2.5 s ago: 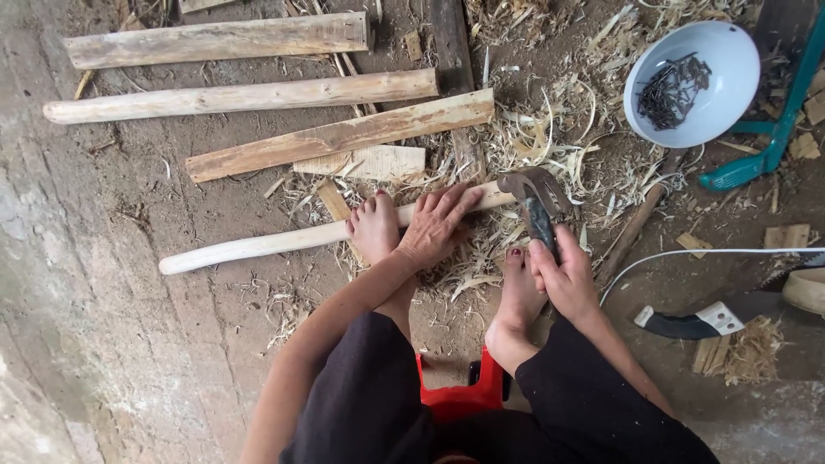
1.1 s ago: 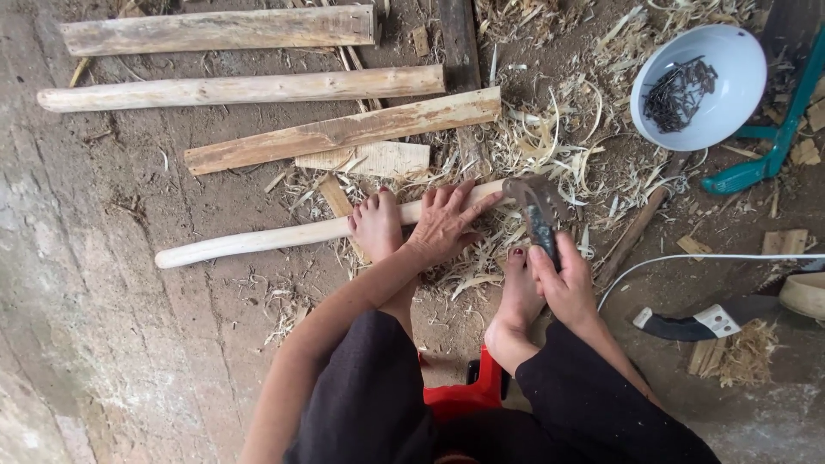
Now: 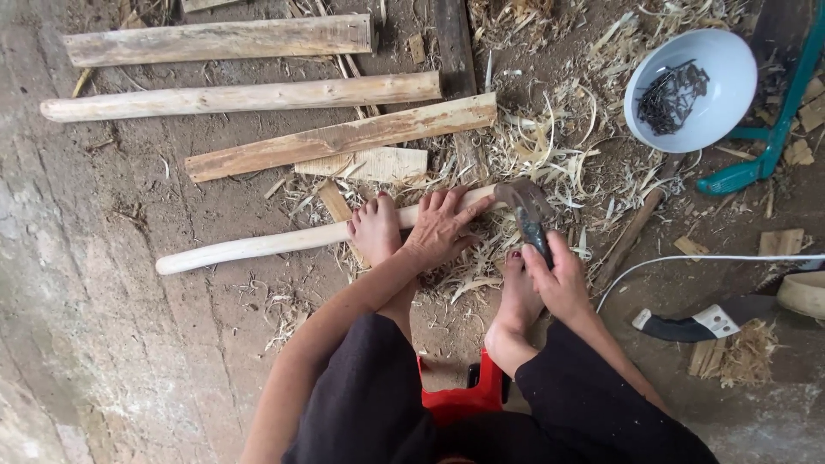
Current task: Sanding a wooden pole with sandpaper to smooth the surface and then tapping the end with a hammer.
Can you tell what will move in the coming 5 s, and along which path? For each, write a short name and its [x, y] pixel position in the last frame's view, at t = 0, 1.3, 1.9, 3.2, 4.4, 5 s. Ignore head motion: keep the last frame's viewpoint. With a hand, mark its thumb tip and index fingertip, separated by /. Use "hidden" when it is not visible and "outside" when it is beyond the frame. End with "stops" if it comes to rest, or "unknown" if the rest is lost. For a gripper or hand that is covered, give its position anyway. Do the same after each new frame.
claw hammer with dark handle: [531, 226] [542, 223] [550, 224] [539, 230] stops
left hand: [477, 242]/[491, 196] [479, 239]/[497, 190] [483, 238]/[496, 193] [482, 236]/[495, 192] [484, 231]/[493, 191] [504, 196]/[500, 193]

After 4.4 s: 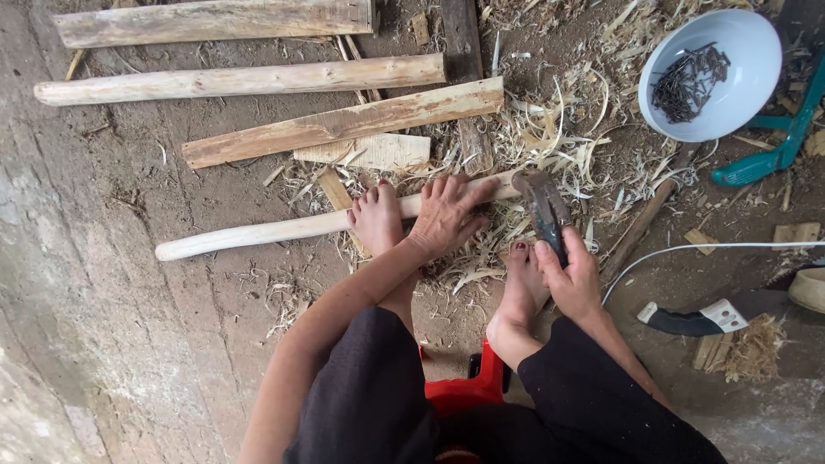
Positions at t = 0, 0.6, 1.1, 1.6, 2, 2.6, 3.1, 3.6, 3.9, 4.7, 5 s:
claw hammer with dark handle: [548, 219] [543, 219] [556, 215] [540, 212] [546, 218] [540, 224] [542, 218] [539, 223] [550, 222] [573, 206] [575, 221]
left hand: [485, 223]/[495, 182] [506, 187]/[502, 183] [507, 191]/[501, 186] [503, 192]/[498, 182] [424, 200]/[416, 187] [470, 213]/[468, 179] [468, 213]/[468, 180] [469, 214]/[469, 180] [469, 214]/[469, 181] [468, 211]/[462, 179] [467, 213]/[460, 180]
right hand: [535, 242]/[537, 253] [537, 239]/[535, 249] [547, 237]/[547, 246] [534, 236]/[538, 247] [535, 237]/[542, 251] [534, 246]/[543, 251] [533, 246]/[540, 261] [535, 248]/[546, 257] [539, 246]/[548, 262] [565, 221]/[583, 211] [667, 123]/[675, 117]

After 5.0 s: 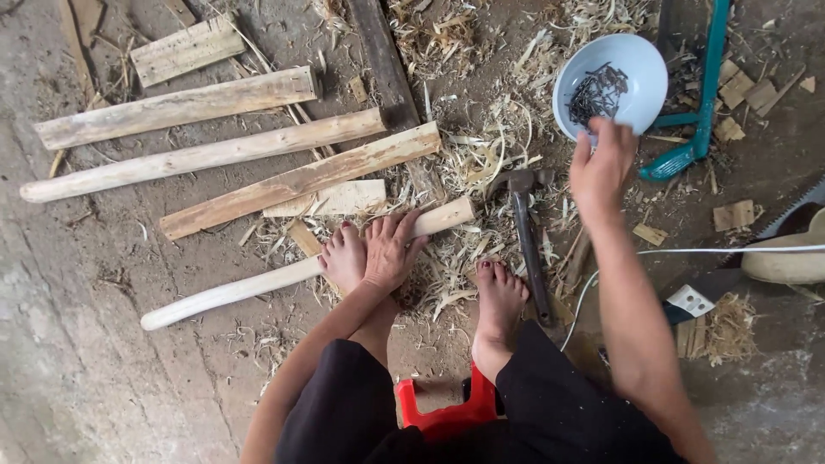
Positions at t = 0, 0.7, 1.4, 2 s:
small metal nail: hidden [612, 108] [479, 216] [477, 217]
left hand: [427, 240]/[416, 211] [428, 238]/[414, 218] [442, 247]/[437, 222] [453, 238]/[461, 210]
right hand: [582, 135]/[588, 129] [603, 106]/[611, 104] [487, 210]/[489, 208] [484, 216]/[483, 214]

